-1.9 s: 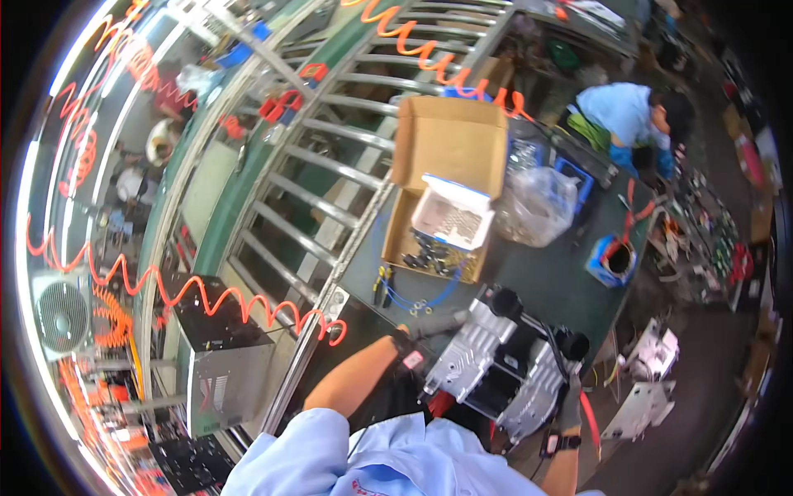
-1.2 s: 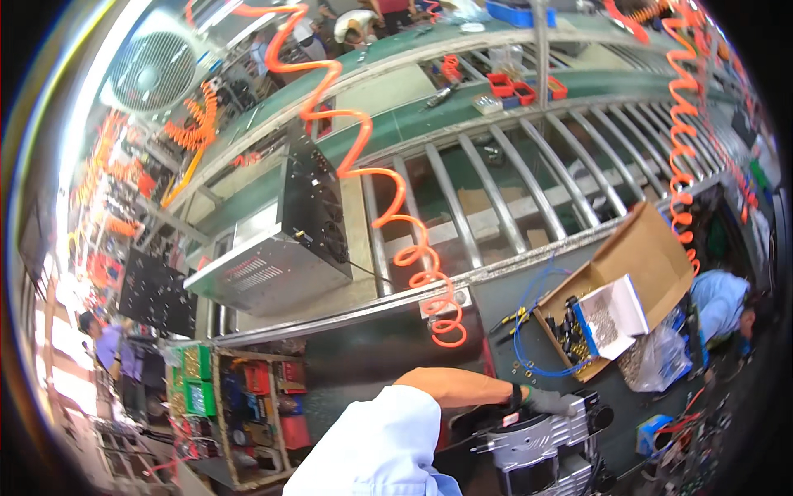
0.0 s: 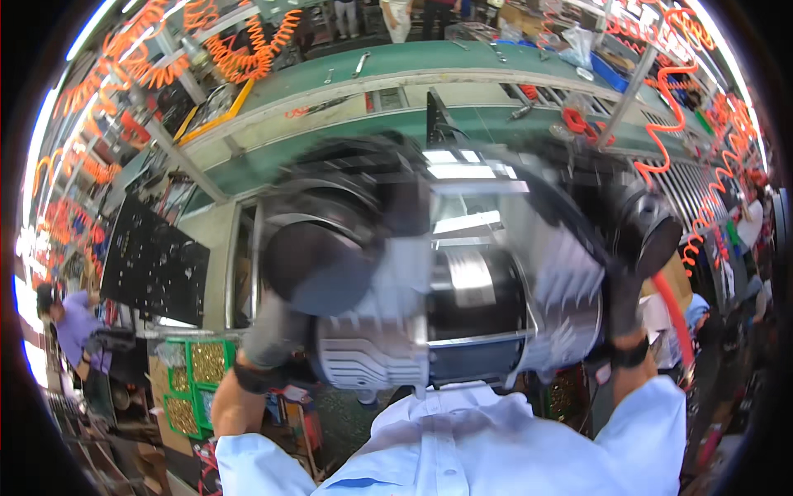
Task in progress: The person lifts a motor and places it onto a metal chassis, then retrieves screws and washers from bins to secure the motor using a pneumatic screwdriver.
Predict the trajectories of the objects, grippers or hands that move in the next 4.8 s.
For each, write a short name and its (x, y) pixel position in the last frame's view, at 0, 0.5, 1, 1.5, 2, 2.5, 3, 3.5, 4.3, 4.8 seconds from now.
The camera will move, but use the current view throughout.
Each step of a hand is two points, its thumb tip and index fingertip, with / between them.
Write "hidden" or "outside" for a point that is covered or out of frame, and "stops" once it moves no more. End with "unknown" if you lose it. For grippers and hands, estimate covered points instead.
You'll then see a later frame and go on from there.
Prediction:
silver and black compressor motor: (465, 279) (346, 134) (360, 171) (370, 202) (375, 211) (377, 211) (371, 208) (370, 206) (376, 210) (378, 215)
left hand: (328, 248)/(346, 226) (222, 113)/(237, 112) (286, 160)/(298, 167) (301, 192)/(315, 202) (316, 193)/(333, 205) (321, 184)/(342, 201) (320, 172)/(336, 189) (305, 176)/(327, 190) (311, 187)/(329, 199) (309, 190)/(326, 201)
right hand: (638, 234)/(595, 224) (444, 42)/(429, 53) (422, 117)/(411, 125) (423, 145)/(411, 156) (427, 157)/(414, 172) (421, 153)/(411, 173) (412, 153)/(405, 181) (408, 151)/(403, 180) (420, 160)/(412, 184) (425, 164)/(422, 192)

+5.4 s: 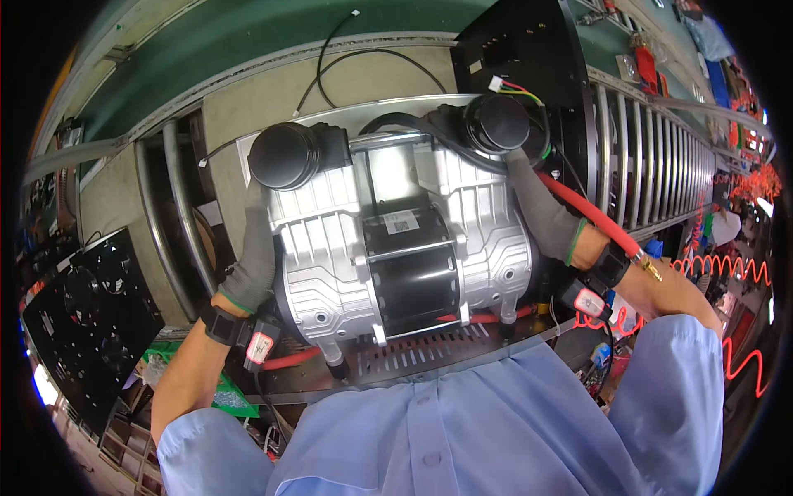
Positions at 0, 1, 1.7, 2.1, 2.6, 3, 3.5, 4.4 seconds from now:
silver and black compressor motor: (403, 236) (421, 230) (390, 179) (396, 164) (403, 191) (415, 197) (425, 228) (411, 239)
left hand: (253, 183)/(277, 169) (297, 145)/(351, 165) (230, 127)/(245, 100) (255, 90)/(287, 94) (271, 125)/(317, 141) (282, 125)/(286, 120) (329, 169)/(353, 172) (298, 140)/(325, 139)
right hand: (499, 144)/(476, 172) (527, 264)/(540, 209) (398, 339)/(425, 296) (396, 341)/(424, 297) (387, 350)/(420, 304) (396, 345)/(438, 302) (402, 338)/(432, 301) (399, 357)/(427, 310)

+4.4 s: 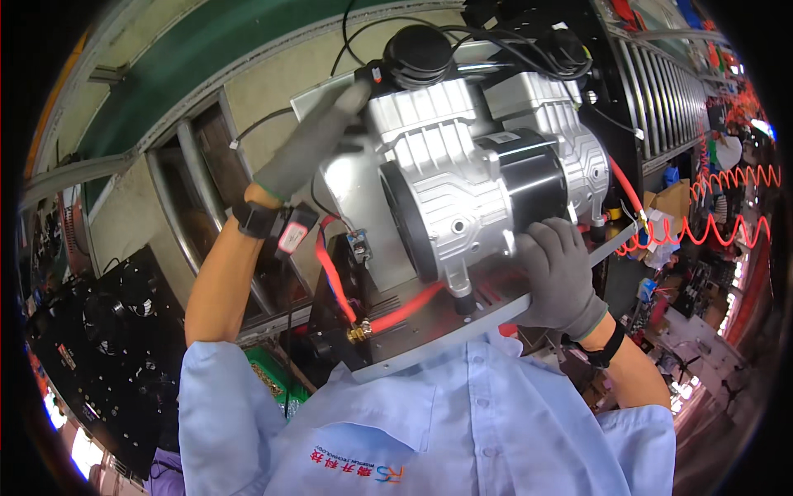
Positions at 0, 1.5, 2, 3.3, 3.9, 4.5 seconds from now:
left hand: (362, 88)/(375, 97) (374, 122)/(402, 134) (358, 105)/(398, 146) (355, 67)/(386, 81) (349, 80)/(371, 89) (341, 95)/(368, 98)
right hand: (500, 299)/(522, 238) (507, 292)/(519, 236) (502, 293)/(517, 237) (500, 319)/(512, 253) (472, 38)/(484, 55) (474, 58)/(475, 75)

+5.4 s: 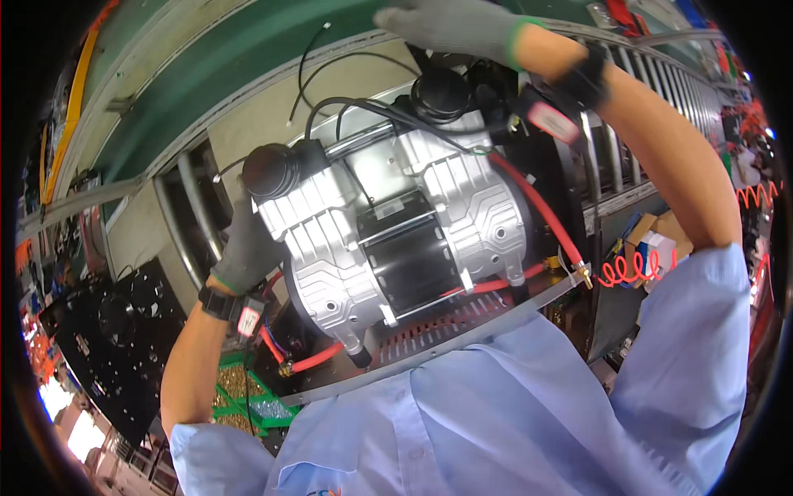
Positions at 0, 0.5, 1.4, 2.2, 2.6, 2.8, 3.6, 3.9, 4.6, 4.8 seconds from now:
grey metal chassis with black end panel: (428, 337) (428, 337) (428, 337) (428, 337) (428, 337) (428, 337) (431, 329) (417, 305) (408, 288) (414, 281)
left hand: (301, 228)/(280, 173) (302, 240)/(310, 214) (267, 231)/(277, 227) (258, 146)/(283, 139) (299, 145)/(319, 148) (302, 150)/(322, 156) (223, 226)/(223, 194) (282, 362)/(268, 346) (285, 349)/(277, 344) (286, 348)/(279, 344)
right hand: (393, 26)/(419, 44) (488, 183)/(482, 188) (480, 181)/(467, 185) (479, 178)/(468, 184) (479, 180)/(467, 182) (481, 183)/(470, 182) (569, 282)/(572, 262) (547, 283)/(558, 264) (532, 279)/(544, 262) (534, 278)/(546, 259)

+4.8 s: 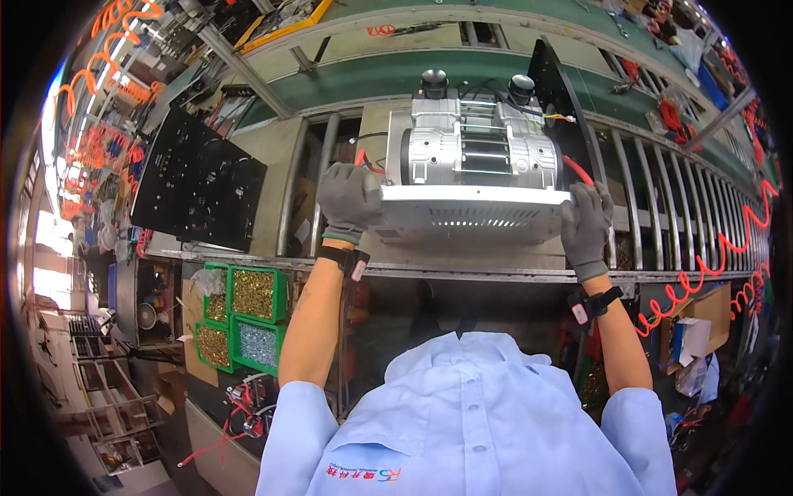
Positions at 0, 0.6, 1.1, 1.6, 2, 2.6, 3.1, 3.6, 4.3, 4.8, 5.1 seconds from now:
left hand: (370, 178)/(366, 178) (399, 332)/(399, 330) (386, 392)/(389, 394) (354, 405)/(353, 406) (346, 369)/(346, 375) (473, 334)/(469, 335) (491, 303)/(487, 304) (492, 317)/(486, 318) (533, 353)/(527, 356) (537, 332)/(533, 337) (549, 330)/(546, 333)
right hand: (568, 204)/(576, 187) (571, 211)/(577, 180) (534, 251)/(544, 224) (501, 404)/(500, 406) (489, 440)/(485, 446) (548, 430)/(542, 432) (480, 441)/(474, 445) (499, 412)/(492, 415) (526, 403)/(522, 406) (558, 367)/(551, 363) (568, 363)/(564, 359)

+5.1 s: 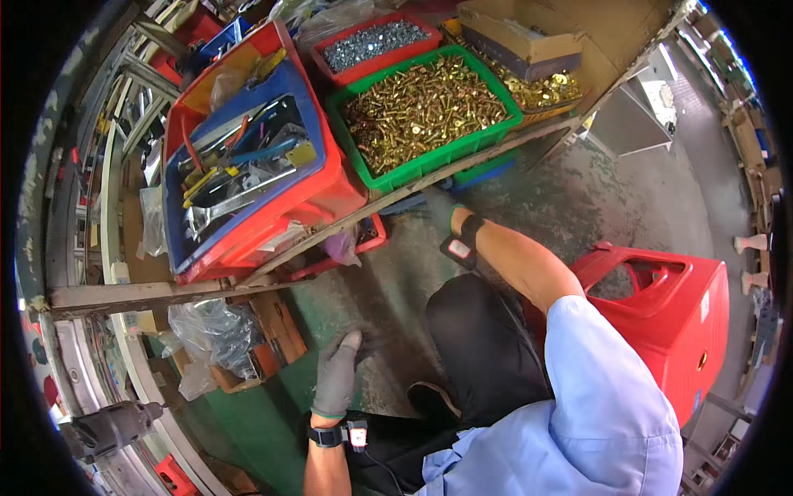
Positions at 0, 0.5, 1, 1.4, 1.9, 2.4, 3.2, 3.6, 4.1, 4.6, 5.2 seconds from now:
left hand: (353, 335)/(367, 329) (392, 336)/(402, 330) (410, 334)/(413, 323) (411, 333)/(412, 326) (419, 334)/(418, 325) (420, 330)/(416, 318) (413, 365)/(408, 354) (398, 341)/(393, 337) (399, 279)/(412, 276) (400, 253)/(418, 250) (407, 250)/(424, 249)
right hand: (418, 182)/(414, 191) (413, 191)/(412, 183) (483, 148)/(477, 143) (503, 143)/(497, 142) (496, 160)/(495, 143) (498, 153)/(494, 147) (399, 197)/(404, 189) (396, 201)/(396, 198) (415, 185)/(412, 174) (432, 187)/(412, 186) (432, 194)/(422, 188)

